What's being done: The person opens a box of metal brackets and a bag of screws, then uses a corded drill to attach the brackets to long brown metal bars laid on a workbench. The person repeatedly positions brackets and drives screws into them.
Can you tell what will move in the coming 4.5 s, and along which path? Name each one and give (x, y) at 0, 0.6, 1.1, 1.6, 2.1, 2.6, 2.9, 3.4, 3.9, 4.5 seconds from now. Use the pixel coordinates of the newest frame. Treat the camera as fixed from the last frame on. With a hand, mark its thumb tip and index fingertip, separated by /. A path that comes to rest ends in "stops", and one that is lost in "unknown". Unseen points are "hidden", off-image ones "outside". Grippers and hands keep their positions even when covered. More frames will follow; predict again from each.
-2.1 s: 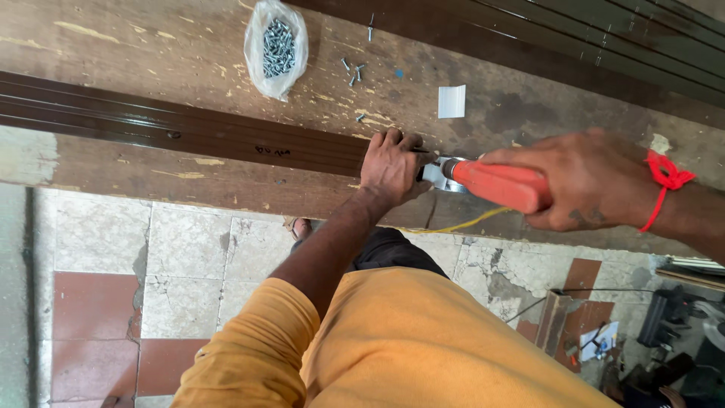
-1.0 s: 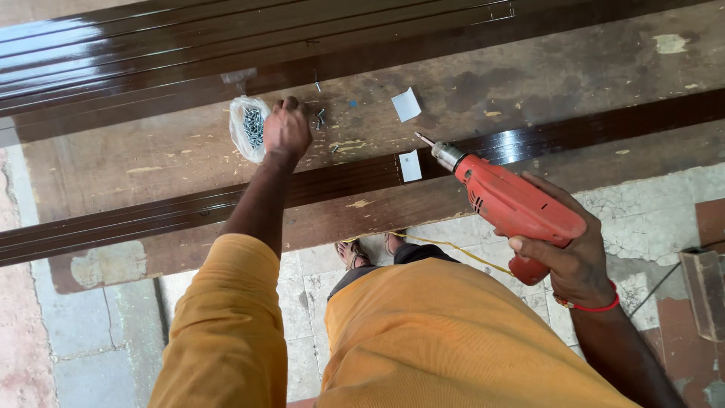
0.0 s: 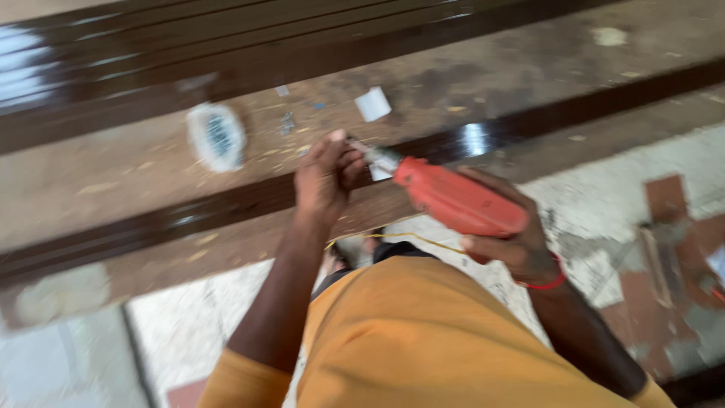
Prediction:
red corded drill: (455, 201) (478, 197) (453, 209) (438, 194) (444, 197) (433, 195) (428, 188) (509, 182) (472, 213) (463, 212)
long brown metal bar with bracket: (283, 193) (330, 184) (317, 194) (317, 189) (328, 200) (329, 203) (331, 200) (341, 184) stops
metal angle bracket with holes: (379, 171) (379, 171) (379, 171) (379, 171) (391, 177) (392, 181) (393, 181) (385, 173) stops
small screw: (347, 138) (364, 164) (381, 187) (378, 188) (375, 188) hidden hidden hidden hidden hidden
small screw: (308, 163) (308, 163) (308, 163) (308, 163) (308, 163) (308, 163) (308, 163) (317, 151) (327, 139) (352, 151)
left hand: (333, 136)/(340, 139) (394, 195)/(369, 145) (395, 193)/(366, 148) (400, 190)/(379, 154) (401, 196)/(388, 163) (403, 199)/(391, 166) (402, 198)/(391, 165) (315, 157)/(305, 152) (325, 139)/(326, 132) (341, 142)/(344, 144)
right hand: (463, 244)/(462, 172) (486, 242)/(488, 172) (466, 249)/(452, 185) (452, 230)/(429, 170) (472, 229)/(424, 172) (466, 220)/(414, 174) (453, 218)/(412, 166) (517, 223)/(511, 155) (477, 248)/(480, 188) (466, 249)/(471, 187)

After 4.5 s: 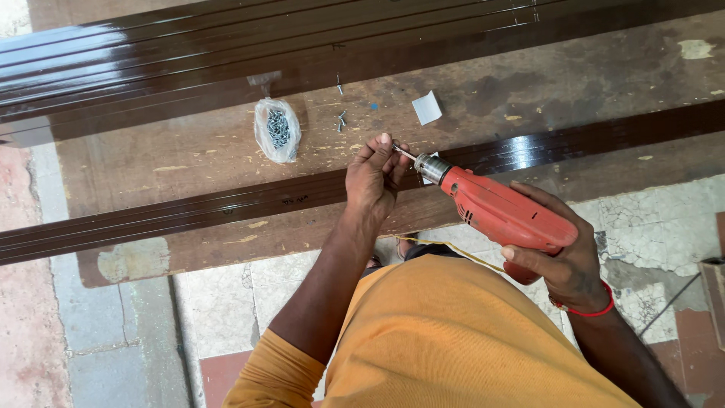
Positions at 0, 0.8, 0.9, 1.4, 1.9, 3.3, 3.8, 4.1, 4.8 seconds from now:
red corded drill: (506, 214) (486, 216) (487, 216) (478, 210) (469, 215) (540, 200) (511, 212) (513, 227) (495, 222)
long brown metal bar with bracket: (334, 186) (355, 185) (355, 187) (356, 189) (351, 198) (336, 187) (397, 159) (423, 165) (331, 198)
metal angle bracket with holes: (428, 173) (428, 173) (428, 173) (428, 173) (428, 173) (414, 163) (451, 132) (439, 140) (407, 163)
small screw: (395, 147) (407, 182) (406, 181) (399, 181) (394, 174) hidden hidden hidden hidden
left hand: (385, 138)/(388, 140) (439, 188)/(401, 139) (439, 188)/(402, 139) (432, 191)/(407, 147) (417, 201)/(404, 161) (405, 198)/(396, 164) (393, 141)/(382, 160) (423, 150)/(404, 174) (393, 200)/(380, 176)
right hand: (508, 252)/(517, 189) (492, 251)/(493, 190) (494, 250)/(493, 189) (490, 248)/(477, 184) (484, 254)/(456, 185) (550, 241)/(535, 177) (516, 240)/(513, 199) (515, 252)/(517, 215) (496, 250)/(498, 203)

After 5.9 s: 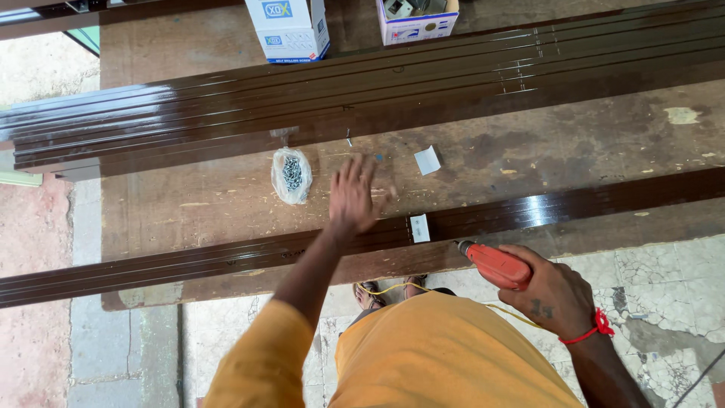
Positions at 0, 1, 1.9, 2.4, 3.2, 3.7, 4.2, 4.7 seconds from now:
red corded drill: (498, 265) (501, 261) (504, 269) (515, 279) (524, 273) (522, 284) (520, 291) (504, 290)
long brown metal bar with bracket: (379, 233) (379, 233) (383, 242) (371, 259) stops
plastic bag of screws: (291, 175) (297, 159) (280, 202) stops
white and blue cardboard box: (289, 29) (289, 29) (289, 29) (289, 29) (297, 52) outside outside outside
left hand: (393, 193)/(376, 160) (312, 180)/(304, 154) (399, 261)/(388, 219) (319, 74)/(292, 27) (272, 61)/(262, 14) outside (351, 48)/(347, 37) (381, 72)/(371, 69)
right hand: (503, 294)/(506, 248) (506, 293)/(510, 243) (507, 298)/(512, 249) (512, 295)/(510, 253) (511, 288)/(507, 253) (517, 304)/(516, 269) (512, 306)/(523, 273) (502, 313)/(518, 278)

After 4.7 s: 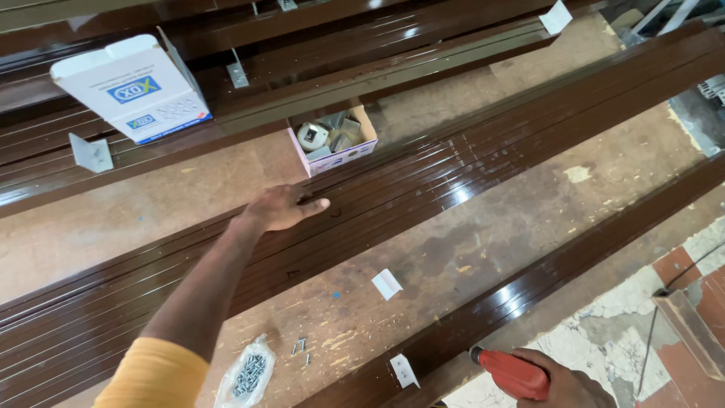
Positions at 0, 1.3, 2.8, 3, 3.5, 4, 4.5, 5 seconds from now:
red corded drill: (512, 373) (526, 390) (509, 305) (505, 303) (497, 299) (501, 296) (509, 296) (511, 291)
long brown metal bar with bracket: (368, 385) (368, 385) (327, 310) (312, 315) (312, 315) (312, 315) (318, 310) (345, 317)
metal angle bracket with holes: (403, 371) (403, 371) (365, 302) (366, 292) stops
plain metal angle bracket: (386, 284) (396, 307) (337, 384) stops
plastic bag of screws: (247, 375) (247, 375) (247, 375) (247, 375) outside outside (261, 399) (261, 399)
left hand: (323, 203)/(309, 196) (388, 312)/(396, 296) (321, 341)/(305, 309) (309, 349)/(294, 339) (245, 407)/outside outside (267, 344)/(285, 350) (344, 224)/(318, 205)
right hand: (524, 403)/(519, 354) outside/(526, 366) (509, 321)/(505, 290) (507, 320)/(503, 289) (500, 314)/(493, 287) (504, 313)/(497, 285) (513, 309)/(507, 282) (511, 312)/(509, 277)

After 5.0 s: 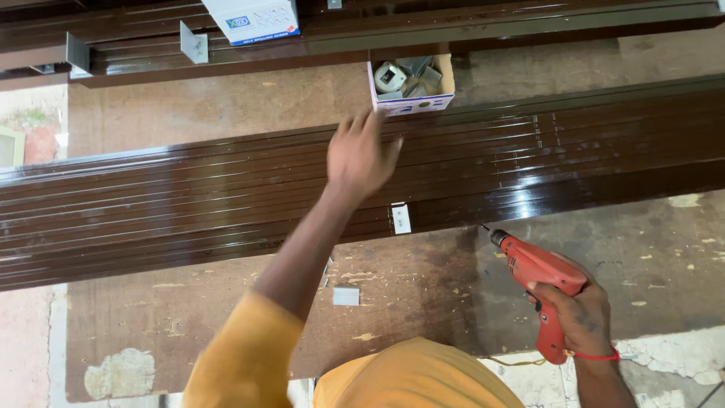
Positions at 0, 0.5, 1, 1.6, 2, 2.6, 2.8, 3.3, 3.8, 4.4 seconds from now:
red corded drill: (540, 269) (534, 277) (548, 281) (528, 289) (541, 287) (534, 286) (531, 283) (530, 285) (527, 282) (515, 356)
white and blue cardboard box: (255, 20) (255, 20) (255, 20) outside (282, 60) stops
pink open box of brackets: (411, 83) (425, 61) (431, 56) (431, 56) (431, 56) (431, 56) (431, 56) (431, 56) outside (719, 247)
short brown metal bar with brackets: (402, 36) (402, 36) (402, 36) (402, 36) (402, 36) (446, 2) (426, 58) (380, 107) (387, 94) (387, 94)
left hand: (399, 143)/(381, 118) (427, 99)/(415, 85) (329, 18)/(278, 39) outside outside (398, 80)/(391, 11) (379, 114)/(368, 54) (369, 94)/(365, 84) (400, 43)/(385, 34) (603, 241)/(600, 209)
right hand: (533, 286)/(544, 256) (528, 295)/(542, 266) (543, 299)/(546, 268) (522, 282)/(525, 253) (528, 284)/(529, 255) (527, 302)/(537, 273) (523, 302)/(538, 275) (523, 306)/(539, 277) (519, 305)/(537, 277) (504, 379)/(529, 348)

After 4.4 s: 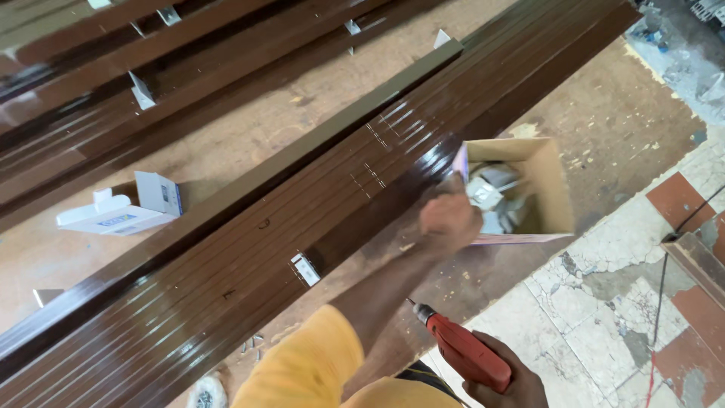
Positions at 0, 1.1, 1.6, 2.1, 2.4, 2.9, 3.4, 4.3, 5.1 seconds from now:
red corded drill: (467, 352) (450, 285) (432, 261) (427, 246) (429, 246) (423, 245) (431, 244) (432, 244) (418, 254)
long brown metal bar with bracket: (266, 300) (275, 325) (242, 301) (215, 328) stops
metal angle bracket with holes: (306, 270) (306, 270) (281, 277) (257, 295) stops
white and blue cardboard box: (127, 207) (127, 207) (127, 207) (120, 198) (104, 224) outside (7, 68) (101, 225) (101, 225)
stack of long brown metal bars: (244, 247) (244, 247) (214, 254) (191, 271) stops
long brown metal bar with bracket: (22, 36) (22, 36) (22, 36) (22, 36) (22, 36) (22, 36) (22, 36) (145, 164) outside
left hand: (470, 210)/(453, 185) (228, 379)/(239, 371) (210, 340)/(212, 336) (114, 232)/(98, 241) (72, 241)/(71, 243) outside (49, 122)/(21, 80) (143, 178)/(108, 159) outside
right hand: (468, 381)/(475, 335) (451, 303)/(449, 270) (436, 277)/(434, 245) (429, 263)/(428, 233) (431, 264)/(428, 234) (424, 262)/(417, 235) (433, 262)/(433, 231) (435, 258)/(433, 230) (413, 251)/(410, 223)

